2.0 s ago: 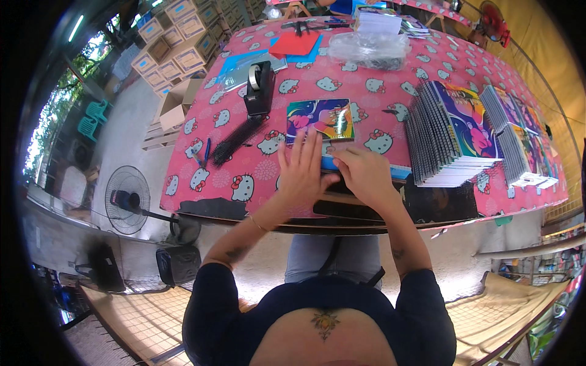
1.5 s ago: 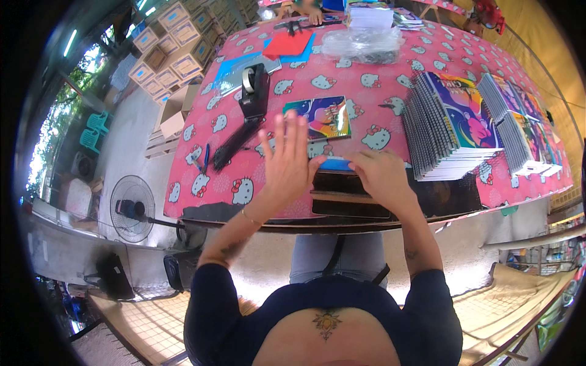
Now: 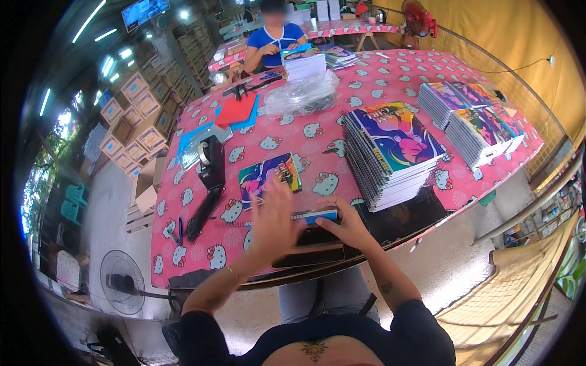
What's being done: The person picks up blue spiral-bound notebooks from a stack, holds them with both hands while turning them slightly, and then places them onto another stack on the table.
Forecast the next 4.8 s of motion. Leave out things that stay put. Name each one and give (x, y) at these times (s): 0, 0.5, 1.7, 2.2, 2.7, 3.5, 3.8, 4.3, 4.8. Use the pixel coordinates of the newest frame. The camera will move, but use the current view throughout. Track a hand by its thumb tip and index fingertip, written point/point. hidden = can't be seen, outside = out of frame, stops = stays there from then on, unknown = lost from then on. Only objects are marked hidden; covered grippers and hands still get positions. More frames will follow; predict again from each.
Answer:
colorful notebook with blue back cover: (300, 219) (290, 219) (282, 217) (392, 132) stops
colorful notebook with blue back cover: (269, 178) (269, 178) (269, 178) (269, 178) (268, 179) (303, 195) (309, 200) (305, 217) (308, 220)
left hand: (309, 246)/(303, 216) (323, 238)/(313, 204) (302, 215)/(304, 204) (371, 152)/(389, 144) (276, 197)/(279, 183) (311, 196)/(318, 181) (321, 208)/(329, 189) (255, 225)/(247, 211) (209, 213)/(206, 209)
right hand: (319, 223)/(319, 200) (322, 223)/(317, 215) (330, 207)/(334, 200) (429, 156)/(439, 139) (475, 203)/(483, 190) (338, 216)/(339, 205) (341, 222)/(342, 207) (326, 220)/(333, 204) (333, 220)/(337, 206)

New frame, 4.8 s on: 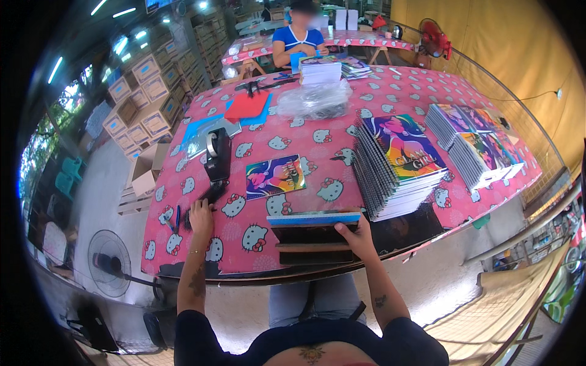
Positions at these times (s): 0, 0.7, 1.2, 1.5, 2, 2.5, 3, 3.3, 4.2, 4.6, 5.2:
colorful notebook with blue back cover: (313, 221) (310, 220) (309, 217) (310, 218) (303, 220) (296, 223) (299, 219) (298, 219) (308, 222) (310, 219) (301, 221)
thin black spiral coil: hidden (256, 228) (255, 220) (253, 221) (254, 224) (241, 223) (238, 223) (243, 221) (262, 216) (283, 210) (284, 217)
left hand: (208, 204)/(205, 200) (255, 233)/(247, 214) (258, 222)/(255, 209) (256, 221)/(255, 213) (260, 224)/(258, 218) (274, 223)/(269, 213) (287, 224)/(267, 198) (298, 238)/(279, 208) (307, 238)/(293, 204) (312, 241)/(304, 209) (318, 249)/(315, 217)
right hand: (335, 225)/(340, 212) (334, 224)/(344, 204) (274, 221)/(273, 212) (276, 218)/(275, 212) (277, 217)/(275, 212) (287, 219)/(281, 210) (290, 219)/(286, 213) (301, 220)/(293, 212) (309, 222)/(304, 206) (329, 222)/(334, 208) (324, 225)/(328, 218)

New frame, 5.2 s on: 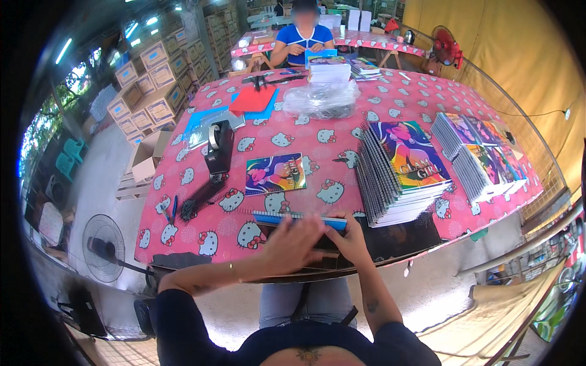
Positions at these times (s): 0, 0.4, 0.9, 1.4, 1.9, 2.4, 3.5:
colorful notebook with blue back cover: (301, 221) (296, 218) (294, 214) (295, 216) (341, 138) (416, 156) (417, 154)
colorful notebook with blue back cover: (276, 174) (276, 174) (276, 174) (276, 174) (276, 174) (276, 174) (298, 157)
thin black spiral coil: (284, 215) (292, 210) (294, 207) (295, 211) (312, 129) (390, 168) (393, 158)
left hand: (316, 251)/(316, 218) (328, 243)/(323, 204) (337, 249)/(333, 211) (326, 224)/(325, 217) (329, 148)/(325, 125) (423, 134)/(418, 107) (293, 172)/(302, 154)
right hand: (324, 227)/(329, 220) (327, 229)/(322, 220) (328, 229)/(326, 221) (343, 223)/(343, 218) (377, 221)/(391, 195) (469, 165)/(490, 152) (340, 215)/(330, 198)

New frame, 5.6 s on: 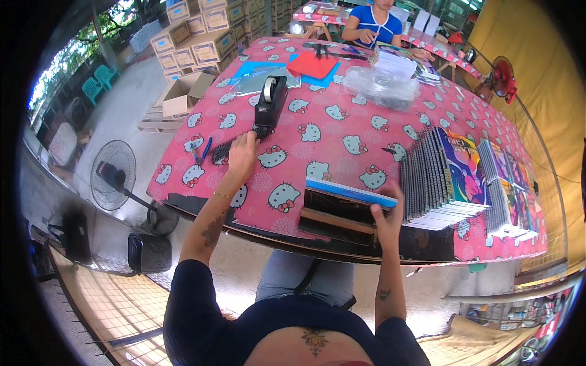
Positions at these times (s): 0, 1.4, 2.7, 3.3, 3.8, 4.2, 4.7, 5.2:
colorful notebook with blue back cover: (351, 195) (345, 191) (350, 196) (351, 198) (348, 200) (344, 194) (334, 193) (330, 189)
thin black spiral coil: hidden (289, 179) (288, 174) (306, 180) (320, 184) (329, 184) stops
left hand: (257, 144)/(256, 138) (302, 183)/(303, 171) (319, 197)/(310, 161) (322, 234)/(326, 202) (331, 236)/(336, 206) (347, 203)/(354, 166) (354, 193)/(354, 154) (362, 212)/(367, 173)
right hand: (374, 201)/(389, 184) (313, 186)/(315, 182) (337, 195)/(332, 183) (344, 201)/(344, 183) (362, 208)/(378, 178) (358, 202)/(373, 183) (360, 208)/(359, 198) (356, 207)/(354, 203)

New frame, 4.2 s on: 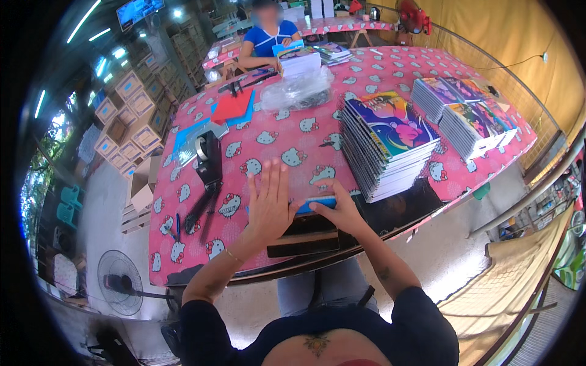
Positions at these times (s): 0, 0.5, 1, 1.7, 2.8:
colorful notebook with blue back cover: (298, 207) (290, 210) (286, 208) (280, 209) (278, 207)
left hand: (305, 213)/(291, 179) (306, 201)/(285, 169) (321, 214)/(306, 178) (325, 223)/(306, 187) (296, 207)/(298, 198)
right hand: (312, 208)/(317, 184) (318, 211)/(313, 203) (315, 212)/(312, 209) (310, 211)/(311, 211) (317, 202)/(320, 196)

